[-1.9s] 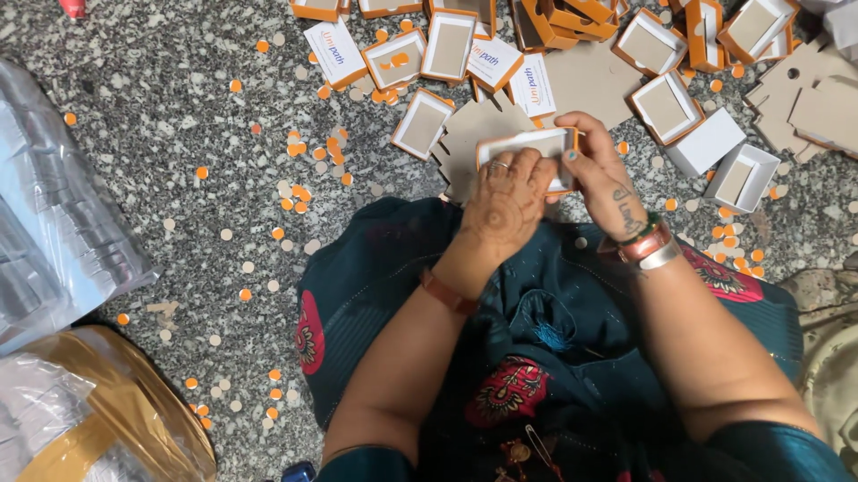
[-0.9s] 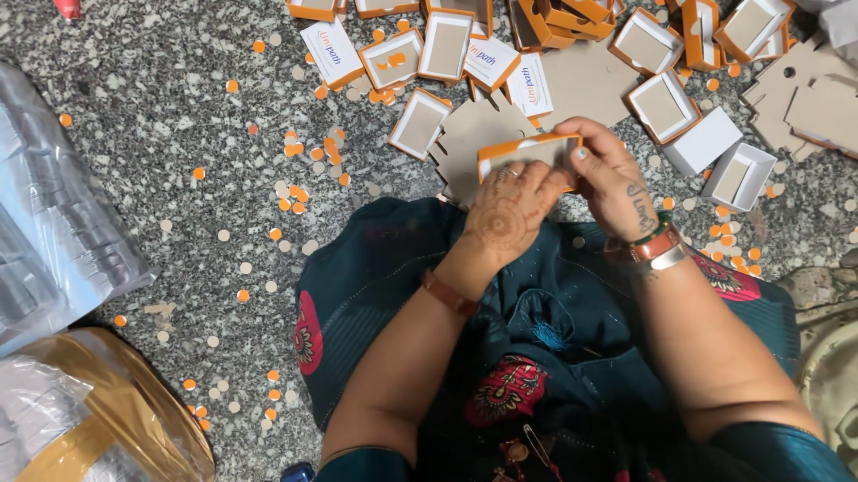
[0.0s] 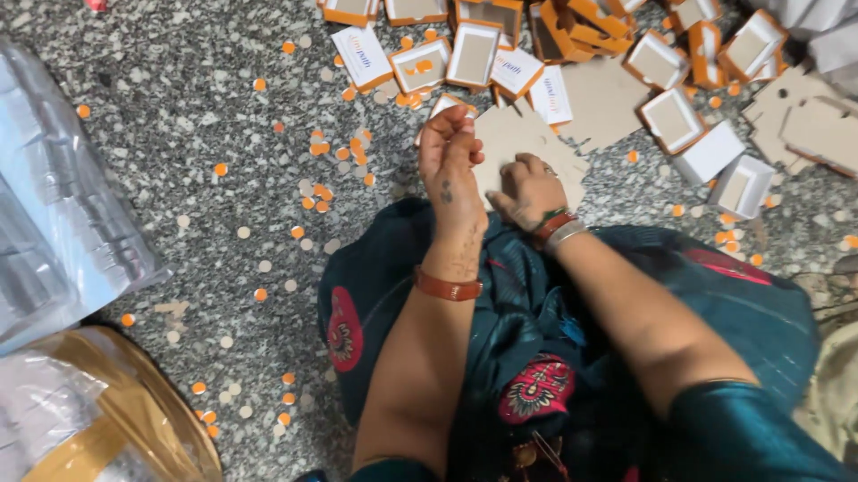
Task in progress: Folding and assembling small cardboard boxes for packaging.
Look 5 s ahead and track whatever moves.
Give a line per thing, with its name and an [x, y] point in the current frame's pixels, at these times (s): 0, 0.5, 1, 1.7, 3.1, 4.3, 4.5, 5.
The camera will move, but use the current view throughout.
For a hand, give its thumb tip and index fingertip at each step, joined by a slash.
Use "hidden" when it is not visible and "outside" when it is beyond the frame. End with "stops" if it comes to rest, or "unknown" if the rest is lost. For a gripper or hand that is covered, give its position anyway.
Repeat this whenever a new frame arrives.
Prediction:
die-cut cardboard box blank with orange edges: [526, 151] [539, 151] [605, 120] [588, 120] [546, 159] [527, 172] [532, 168] [544, 177]
left hand: [469, 129]/[462, 115] [478, 136]/[469, 115] [551, 173]/[556, 161] [530, 161]/[550, 161] [550, 175]/[552, 165] [541, 164]/[540, 146] [541, 163]/[533, 143] [558, 163]/[557, 145]
right hand: [489, 194]/[499, 168] [483, 174]/[494, 161] [554, 191]/[551, 176] [539, 192]/[549, 169] [565, 173]/[570, 164] [562, 193]/[565, 181] [554, 212]/[553, 205] [555, 218]/[551, 229]

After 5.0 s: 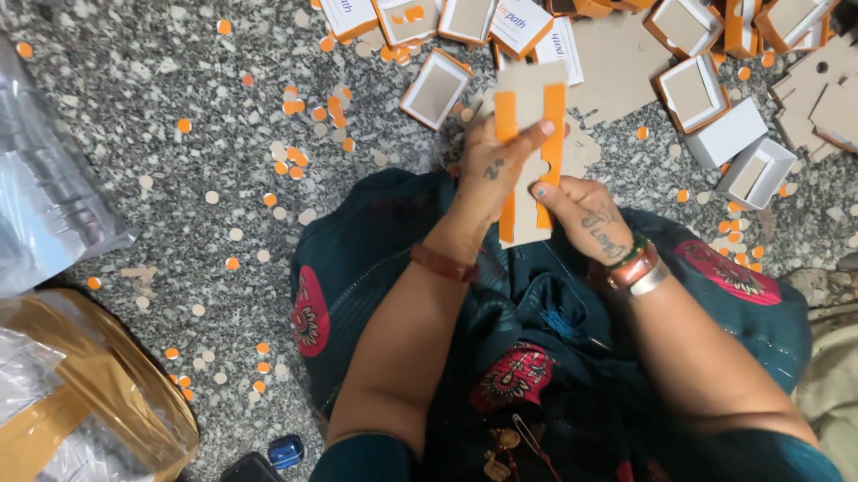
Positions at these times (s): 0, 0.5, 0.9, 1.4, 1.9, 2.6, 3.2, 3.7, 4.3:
die-cut cardboard box blank with orange edges: [528, 153] [561, 140] [557, 175] [546, 209] [534, 201] [529, 169] [527, 166] [534, 140] [535, 138]
left hand: [550, 125]/[551, 102] [547, 134]/[547, 78] [551, 127]/[549, 124] [530, 153]/[540, 128] [528, 161]/[550, 134] [537, 141]/[557, 99] [564, 138]/[540, 131] [599, 180]/[603, 143] [561, 178]/[586, 159]
right hand: [541, 185]/[536, 197] [579, 142]/[601, 82] [595, 139]/[581, 133] [573, 152]/[576, 147] [562, 164]/[572, 157] [580, 149]/[598, 158] [558, 162]/[568, 121] [589, 123]/[587, 89] [607, 114]/[594, 91]

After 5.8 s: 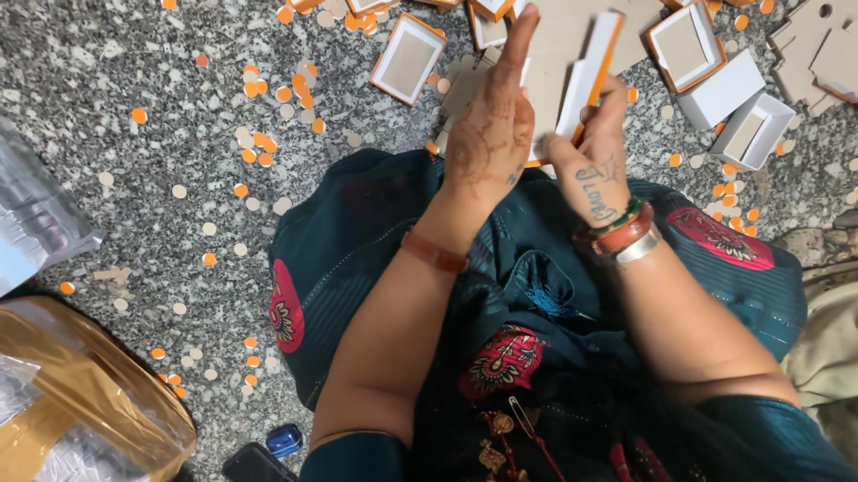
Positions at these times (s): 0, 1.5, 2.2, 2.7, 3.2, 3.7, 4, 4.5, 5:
die-cut cardboard box blank with orange edges: [559, 83] [550, 178] [542, 153] [545, 155] [550, 181] [557, 123] [559, 85] [551, 84] [540, 99]
left hand: [516, 98]/[520, 23] [534, 135]/[539, 105] [537, 132]/[570, 57] [532, 131]/[579, 64] [570, 125]/[584, 104] [566, 160]/[576, 137] [564, 134]/[583, 92] [545, 133]/[578, 111] [557, 136]/[574, 101]
right hand: [553, 140]/[578, 81] [565, 132]/[554, 130] [572, 126]/[602, 131] [591, 131]/[604, 127] [593, 159]/[606, 139] [591, 120]/[587, 83] [612, 68]/[615, 39] [610, 67]/[598, 39] [593, 80]/[577, 61]

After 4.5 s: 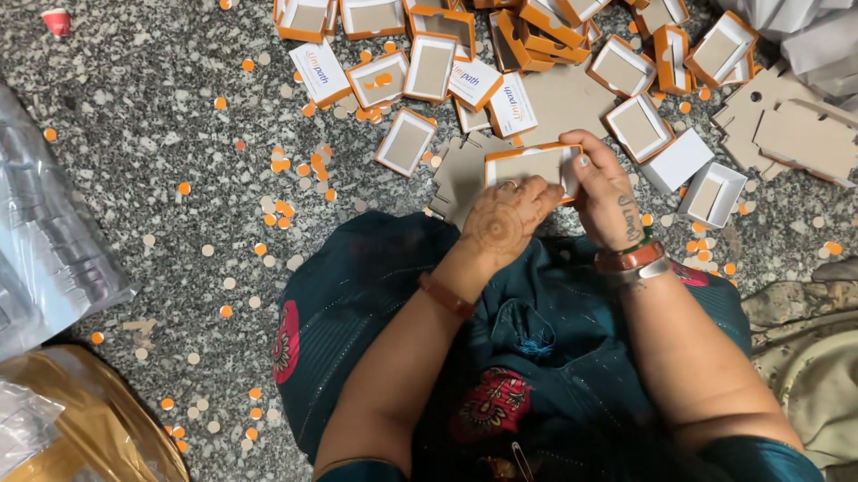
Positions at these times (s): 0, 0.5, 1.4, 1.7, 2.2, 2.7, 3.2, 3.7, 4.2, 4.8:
die-cut cardboard box blank with orange edges: [466, 174] [466, 174] [490, 182] [492, 177] [494, 177] [498, 170] [527, 144] [542, 141] [515, 128] [526, 120]
left hand: [532, 213]/[557, 194] [542, 215]/[554, 186] [475, 183]/[457, 141] [481, 180]/[466, 141] [484, 183]/[471, 142] [482, 166]/[444, 122] [495, 163]/[508, 169] [504, 167]/[516, 160] [468, 154]/[488, 153] [470, 163]/[489, 146]
right hand: [577, 159]/[566, 139] [566, 170]/[551, 156] [499, 196]/[529, 149] [503, 189]/[532, 146] [499, 190]/[536, 151] [542, 143]/[550, 138] [587, 126]/[607, 84] [628, 120]/[663, 76] [598, 160]/[663, 126] [500, 220]/[518, 181]

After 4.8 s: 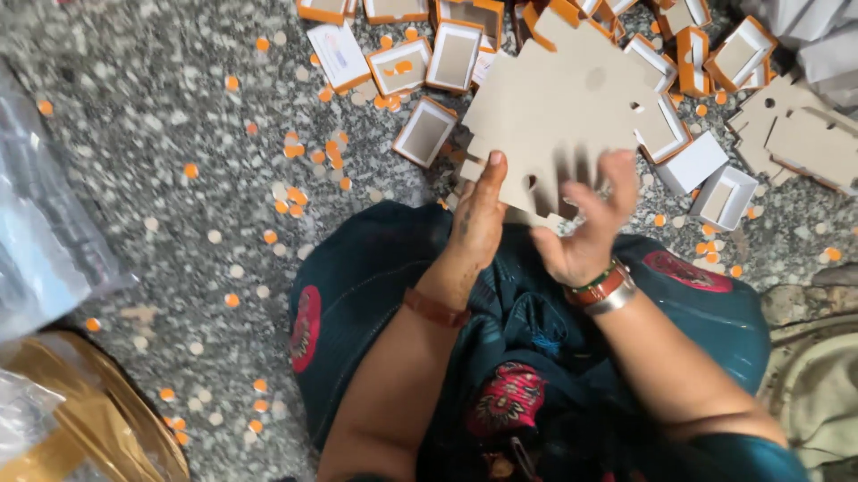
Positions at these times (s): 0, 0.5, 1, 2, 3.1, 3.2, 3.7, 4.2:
die-cut cardboard box blank with orange edges: [556, 114] [549, 109] [580, 117] [546, 110] [519, 135] [507, 148] [483, 153] [493, 152]
left hand: [493, 156]/[507, 138] [479, 151]/[505, 137] [494, 154]/[519, 146] [493, 158]/[521, 140] [483, 162]/[514, 161] [485, 165]/[509, 152] [444, 150]/[473, 138] [481, 154]/[492, 136]
right hand: [520, 217]/[540, 176] [653, 143]/[671, 113] [529, 208]/[528, 196] [511, 197]/[515, 163] [496, 194]/[500, 173] [498, 193]/[499, 177] [488, 222]/[485, 198] [528, 175]/[560, 135]

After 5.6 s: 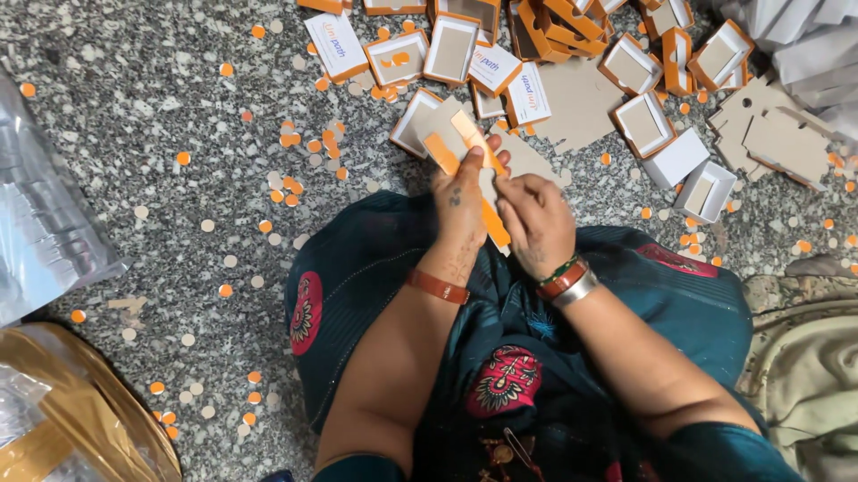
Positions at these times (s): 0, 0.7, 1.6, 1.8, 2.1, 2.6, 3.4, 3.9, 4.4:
die-cut cardboard box blank with orange edges: [472, 171] [525, 160] [559, 172] [547, 185] [541, 210] [528, 239] [502, 235] [499, 217] [496, 228]
left hand: [479, 149]/[482, 132] [549, 180]/[548, 157] [536, 188]/[537, 121] [523, 192]/[534, 136] [534, 180]/[533, 164] [505, 178]/[490, 156] [509, 190]/[514, 153] [493, 200]/[510, 159] [507, 175]/[506, 162]
right hand: [504, 202]/[503, 185] [544, 184]/[543, 179] [560, 179]/[592, 133] [572, 183]/[577, 140] [561, 186]/[555, 168] [544, 179]/[559, 149] [534, 196]/[552, 193] stops

